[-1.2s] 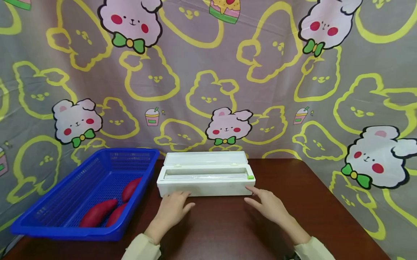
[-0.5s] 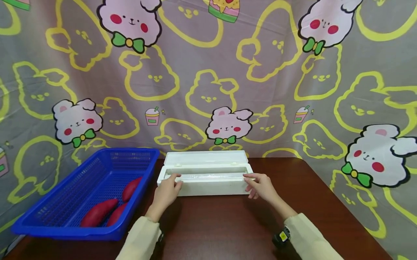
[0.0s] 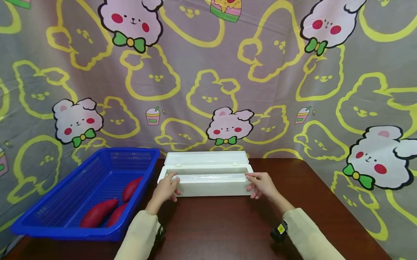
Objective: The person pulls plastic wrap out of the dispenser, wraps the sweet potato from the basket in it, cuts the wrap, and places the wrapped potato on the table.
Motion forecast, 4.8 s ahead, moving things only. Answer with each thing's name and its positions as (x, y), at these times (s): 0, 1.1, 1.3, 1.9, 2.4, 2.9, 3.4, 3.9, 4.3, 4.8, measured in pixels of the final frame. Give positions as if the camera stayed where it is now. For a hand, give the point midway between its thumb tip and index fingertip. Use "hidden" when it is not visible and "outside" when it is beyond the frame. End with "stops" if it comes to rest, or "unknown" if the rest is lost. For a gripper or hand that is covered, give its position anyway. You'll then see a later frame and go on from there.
left hand: (178, 176) (178, 179) (178, 180) (177, 178) (177, 178) (173, 175) (171, 173) (172, 170) (171, 167) (171, 164)
right hand: (245, 177) (241, 179) (241, 179) (240, 173) (238, 169) (239, 168) (240, 168) (240, 167) (241, 166) (241, 164)

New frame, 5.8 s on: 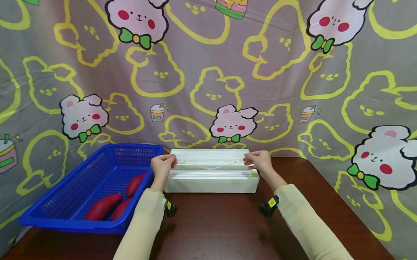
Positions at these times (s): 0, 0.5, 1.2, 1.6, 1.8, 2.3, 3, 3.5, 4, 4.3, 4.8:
clear plastic wrap: (210, 165) (210, 164) (210, 161) (210, 160) (210, 160) (210, 158) (211, 156) (211, 154) (210, 152) stops
left hand: (175, 156) (173, 153) (172, 149) (172, 147) (172, 145) (173, 142) (172, 138) (171, 134) (170, 131) (171, 128) (169, 125)
right hand: (245, 156) (247, 153) (248, 149) (248, 147) (248, 146) (248, 143) (250, 138) (250, 133) (251, 130) (251, 128) (251, 123)

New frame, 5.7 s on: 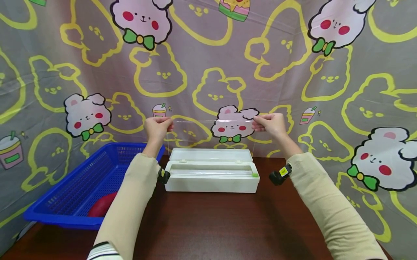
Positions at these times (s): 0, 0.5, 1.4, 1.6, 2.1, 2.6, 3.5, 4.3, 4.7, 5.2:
clear plastic wrap: (212, 146) (212, 144) (212, 142) (213, 142) (212, 147) (213, 170) (214, 214) (212, 218) stops
left hand: (171, 119) (170, 116) (169, 111) (169, 111) (163, 124) (158, 162) (164, 233) (167, 240) (168, 240) (167, 230)
right hand: (254, 117) (254, 114) (257, 109) (257, 110) (262, 122) (271, 169) (265, 230) (257, 240) stops

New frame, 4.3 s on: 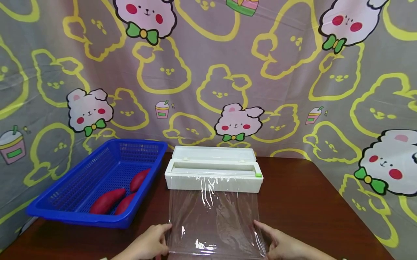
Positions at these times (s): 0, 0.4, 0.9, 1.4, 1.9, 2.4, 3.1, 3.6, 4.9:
left hand: (169, 240) (170, 239) (169, 230) (162, 189) (144, 152) (139, 143) (140, 152) (139, 166) (138, 177)

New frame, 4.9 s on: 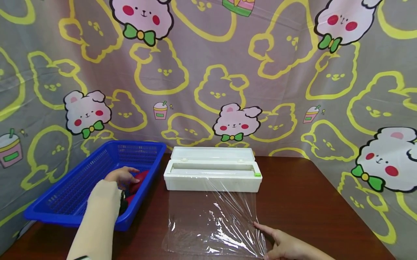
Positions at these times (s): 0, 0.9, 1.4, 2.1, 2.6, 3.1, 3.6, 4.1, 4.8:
clear plastic wrap: (213, 218) (213, 218) (214, 218) (213, 218) (213, 218) (213, 217) (212, 218) (213, 221) (219, 208)
red sweet potato: (139, 181) (139, 178) (141, 171) (145, 155) (161, 148) (188, 160) (209, 188) (215, 205) (217, 224)
left hand: (137, 178) (136, 176) (136, 170) (142, 153) (156, 148) (182, 159) (205, 186) (211, 204) (212, 221)

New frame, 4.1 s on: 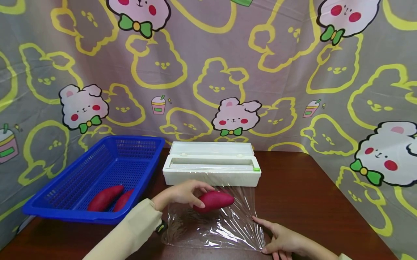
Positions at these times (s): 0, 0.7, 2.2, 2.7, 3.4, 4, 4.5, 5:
clear plastic wrap: (212, 216) (218, 203) (216, 203) (216, 203) (216, 202) (216, 199) stops
red sweet potato: (214, 201) (216, 219) (216, 218) (216, 218) (216, 218) (218, 214) (217, 213) (217, 209)
left hand: (210, 199) (212, 217) (169, 237) (167, 240) (169, 235) (172, 229) (173, 227) (172, 214)
right hand: (257, 235) (257, 236) (257, 229) (259, 228) (264, 243) (263, 228) (259, 225) (264, 213)

